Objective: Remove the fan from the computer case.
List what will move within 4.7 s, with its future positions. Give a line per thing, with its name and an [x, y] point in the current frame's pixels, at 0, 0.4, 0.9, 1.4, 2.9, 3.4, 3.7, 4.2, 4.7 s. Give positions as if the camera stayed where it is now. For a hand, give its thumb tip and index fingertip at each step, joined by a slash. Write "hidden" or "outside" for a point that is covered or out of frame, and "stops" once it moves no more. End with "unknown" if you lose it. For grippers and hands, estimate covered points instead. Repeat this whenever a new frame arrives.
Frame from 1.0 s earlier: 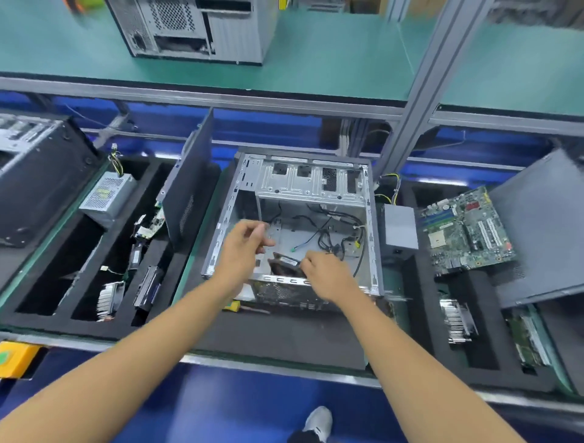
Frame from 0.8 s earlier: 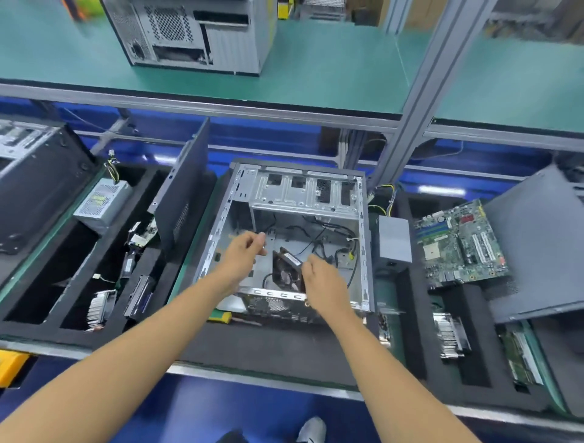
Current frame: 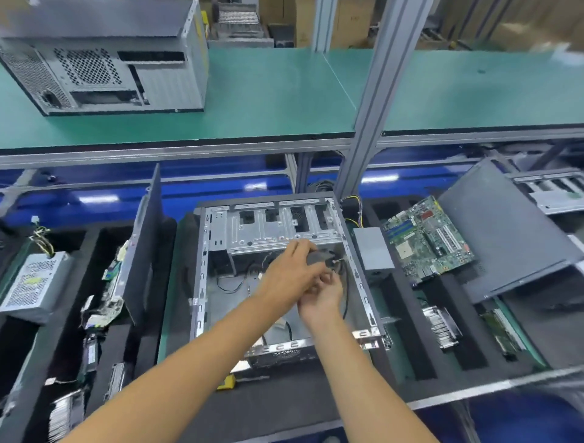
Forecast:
black cooling fan: [318, 260] [316, 240] [381, 234] [400, 260] [426, 294] [425, 300] [429, 303] [430, 312] hidden
finned aluminium heatsink: [442, 327] [442, 327] [442, 327] [442, 327] [455, 347] [454, 347] [455, 351] stops
left hand: [325, 273]/[326, 261] [320, 247]/[323, 237] [370, 234]/[377, 217] [386, 263]/[401, 244] [434, 299]/[421, 279] [434, 313]/[421, 285] [433, 309]/[423, 285] [423, 307]/[423, 301] [423, 309]/[422, 299]
right hand: [327, 271]/[318, 271] [345, 271]/[337, 258] [408, 332]/[402, 325] [413, 318]/[401, 319] [467, 349]/[438, 317] [448, 355]/[433, 318] [453, 351]/[438, 326] [436, 320]/[433, 305] [431, 323]/[420, 307]

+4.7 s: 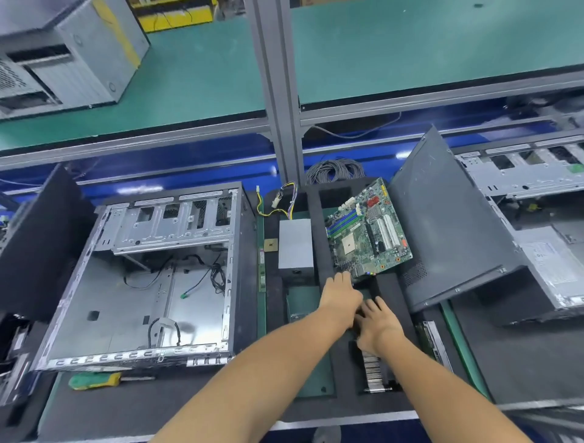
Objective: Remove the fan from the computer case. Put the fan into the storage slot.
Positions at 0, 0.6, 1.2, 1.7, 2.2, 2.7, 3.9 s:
open metal computer case: [155, 279] [155, 279] [173, 283] [181, 277] [174, 280] [177, 279] [172, 281]
left hand: [344, 315]/[347, 303] [308, 326]/[315, 304] [15, 348]/[32, 343] [100, 298]/[76, 289] [46, 334]/[35, 333] [75, 380]/[70, 374] [98, 417]/[113, 401]
right hand: [357, 332]/[355, 311] [334, 317]/[333, 303] [119, 365]/[127, 343] [132, 360]/[143, 342] [130, 362]/[137, 353] [132, 360]/[133, 352] [122, 360]/[137, 348]

